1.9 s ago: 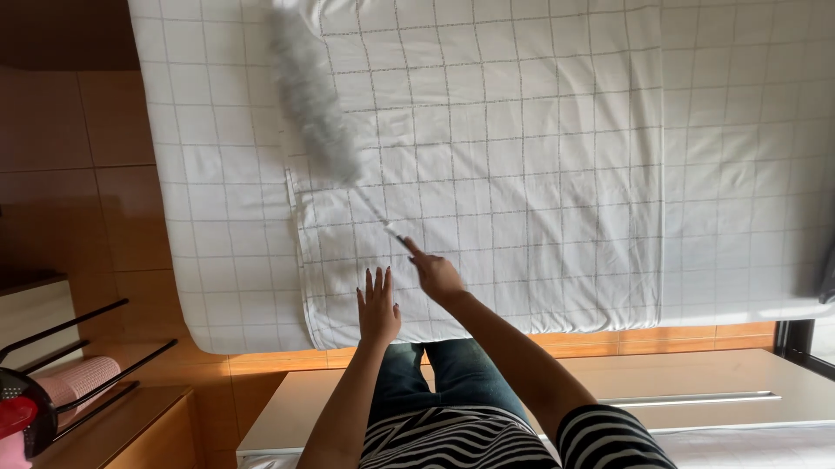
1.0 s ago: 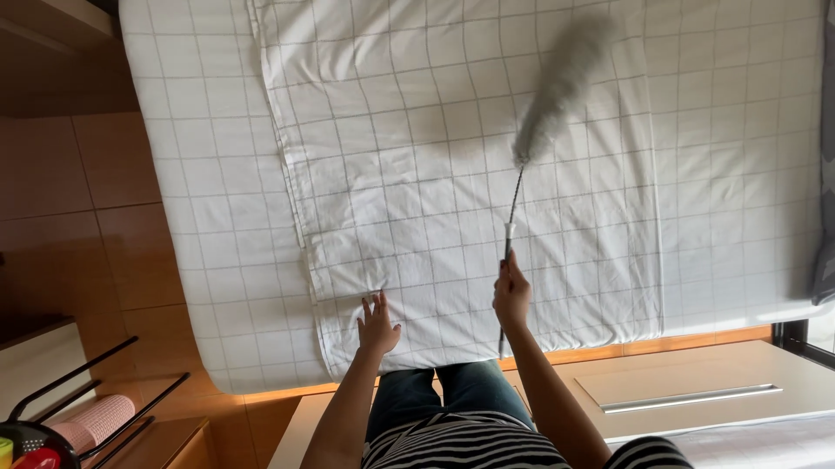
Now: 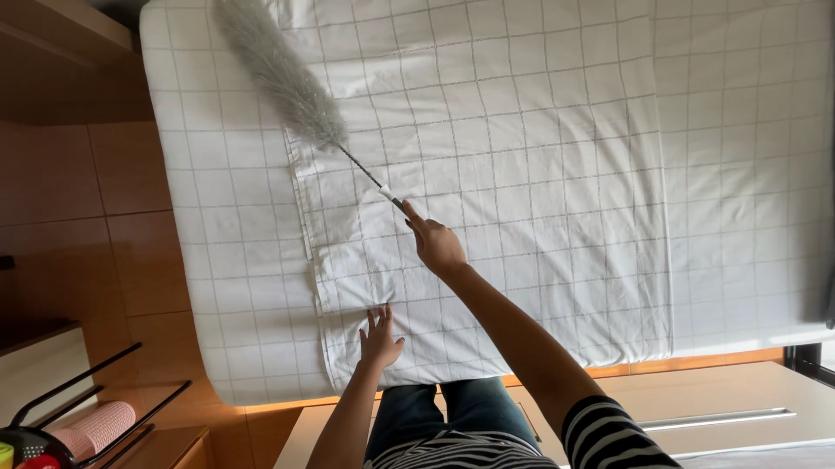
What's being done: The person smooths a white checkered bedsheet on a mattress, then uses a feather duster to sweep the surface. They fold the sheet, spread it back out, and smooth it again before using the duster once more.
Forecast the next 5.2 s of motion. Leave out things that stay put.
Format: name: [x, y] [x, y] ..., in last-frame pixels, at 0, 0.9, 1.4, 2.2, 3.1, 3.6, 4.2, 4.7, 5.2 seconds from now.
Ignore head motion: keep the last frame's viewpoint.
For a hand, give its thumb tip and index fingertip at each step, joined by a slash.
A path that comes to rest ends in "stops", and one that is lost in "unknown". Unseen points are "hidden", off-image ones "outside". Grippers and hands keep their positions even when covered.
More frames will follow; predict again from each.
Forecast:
gray feather duster: [298, 98] [320, 197] [559, 175] [613, 278] [732, 433] [413, 319] [480, 218] [361, 206] [123, 347]
white checkered bedsheet: [483, 182] [483, 182] [482, 215] [470, 244] [478, 260] [487, 245] stops
left hand: [402, 338]/[387, 301] [398, 343]/[378, 310] [353, 362]/[324, 350] [335, 364]/[333, 368] [374, 380]/[338, 368] [426, 377]/[398, 344] [421, 387]/[399, 354] [367, 413]/[352, 378] [306, 417]/[299, 382]
right hand: [411, 226]/[406, 199] [424, 316]/[416, 293] [524, 322]/[534, 303] [526, 391]/[540, 375] outside [526, 405]/[520, 390] [491, 347]/[488, 336] [431, 344]/[431, 324] [300, 401]/[284, 387]

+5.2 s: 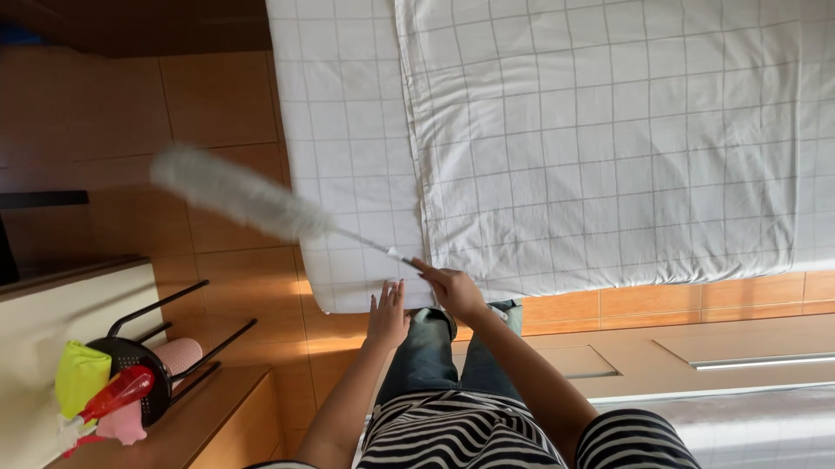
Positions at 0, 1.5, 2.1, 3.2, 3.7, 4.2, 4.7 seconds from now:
gray feather duster: [264, 206] [520, 162] outside [671, 96] [598, 104] outside [769, 168]
left hand: [409, 318]/[401, 283] [589, 315]/[586, 297] [650, 337]/[648, 313] [609, 249]/[591, 226] [675, 238]/[652, 219] [702, 235]/[678, 212] [722, 279]/[710, 270]
right hand: [428, 278]/[414, 261] [638, 337]/[639, 318] [777, 426]/[796, 421] outside [823, 163]/[810, 145] outside [758, 351]/[774, 336]

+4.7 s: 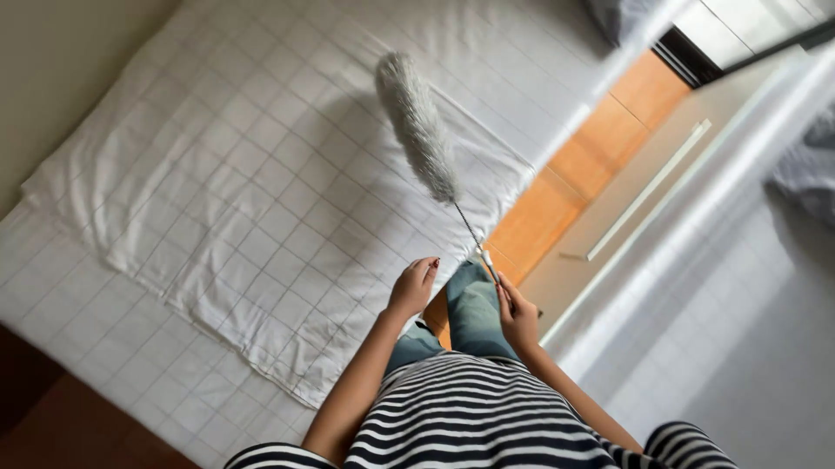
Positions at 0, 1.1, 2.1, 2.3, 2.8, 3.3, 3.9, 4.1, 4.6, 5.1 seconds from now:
gray feather duster: [424, 146] [494, 185] stops
left hand: [434, 265]/[434, 258] [428, 326]/[425, 292] outside outside outside outside outside outside [661, 455]/[641, 431] outside
right hand: [500, 292]/[501, 272] [513, 412]/[514, 406] outside outside outside outside outside outside outside outside

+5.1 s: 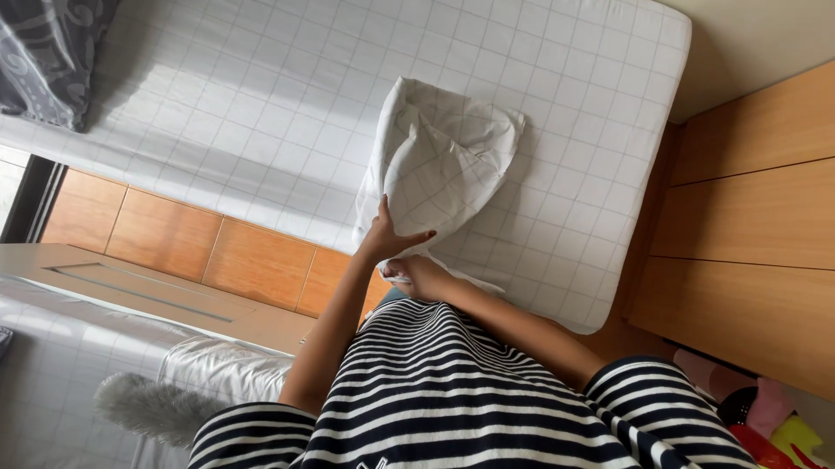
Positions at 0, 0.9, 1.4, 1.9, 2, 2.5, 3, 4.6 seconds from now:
white checkered bedsheet: [441, 169] [426, 183] [418, 181] [430, 192] [433, 183] [436, 166] [399, 195] [362, 10]
left hand: [428, 239]/[380, 195] [374, 257]/[357, 233] [417, 264]/[369, 215] [361, 248]/[347, 227] [352, 241]/[335, 223] [220, 190]/[214, 157] [222, 238]/[218, 218] outside
right hand: [395, 283]/[388, 274] [433, 232]/[437, 194] [430, 225]/[422, 217] [508, 175]/[498, 169] [532, 145]/[520, 141] [606, 91]/[616, 99] [578, 199]/[560, 190] outside

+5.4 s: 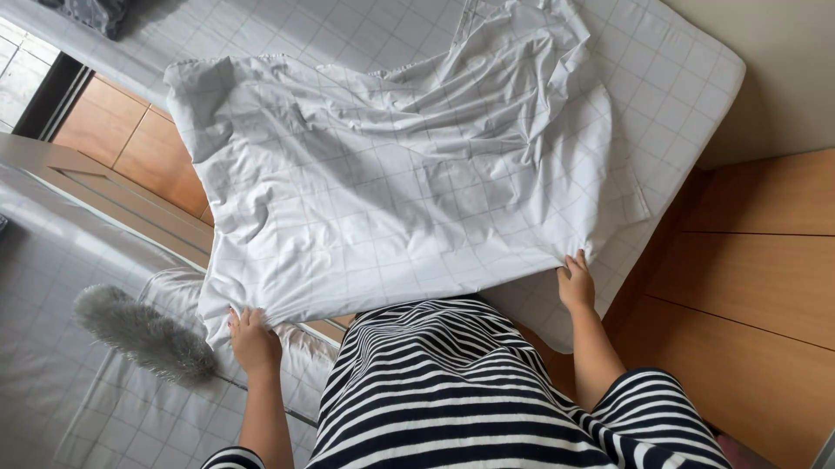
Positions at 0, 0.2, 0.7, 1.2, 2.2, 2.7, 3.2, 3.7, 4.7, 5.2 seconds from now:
white checkered bedsheet: [411, 182] [407, 173] [429, 153] [448, 157] [438, 147] [437, 144] [432, 152] [452, 167] [471, 152] [544, 64]
left hand: [260, 325]/[256, 308] [267, 329]/[263, 311] [372, 272]/[373, 241] [420, 280]/[423, 270] [395, 234]/[387, 221] [316, 192]/[322, 196] [255, 155]/[263, 154] [206, 113]/[211, 106] [292, 52]/[293, 46] unknown
right hand: [561, 266]/[566, 254] [556, 266]/[564, 257] [387, 239]/[381, 226] [392, 249]/[383, 222] [442, 233]/[436, 239] [432, 237]/[420, 247] [473, 272]/[453, 281] [555, 341]/[572, 358] [556, 217]/[537, 226] unknown

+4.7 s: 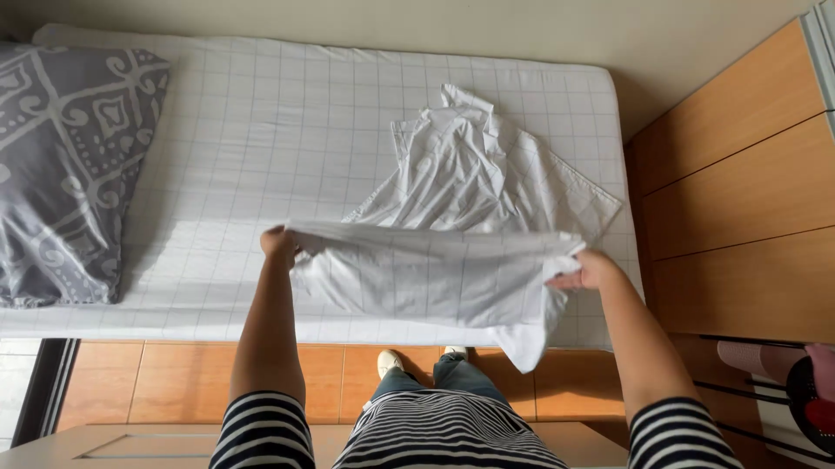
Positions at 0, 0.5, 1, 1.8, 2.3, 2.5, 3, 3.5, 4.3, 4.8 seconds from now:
white checkered bedsheet: [457, 228] [476, 140] [501, 34] [399, 256] [401, 268] [406, 270] [415, 227] stops

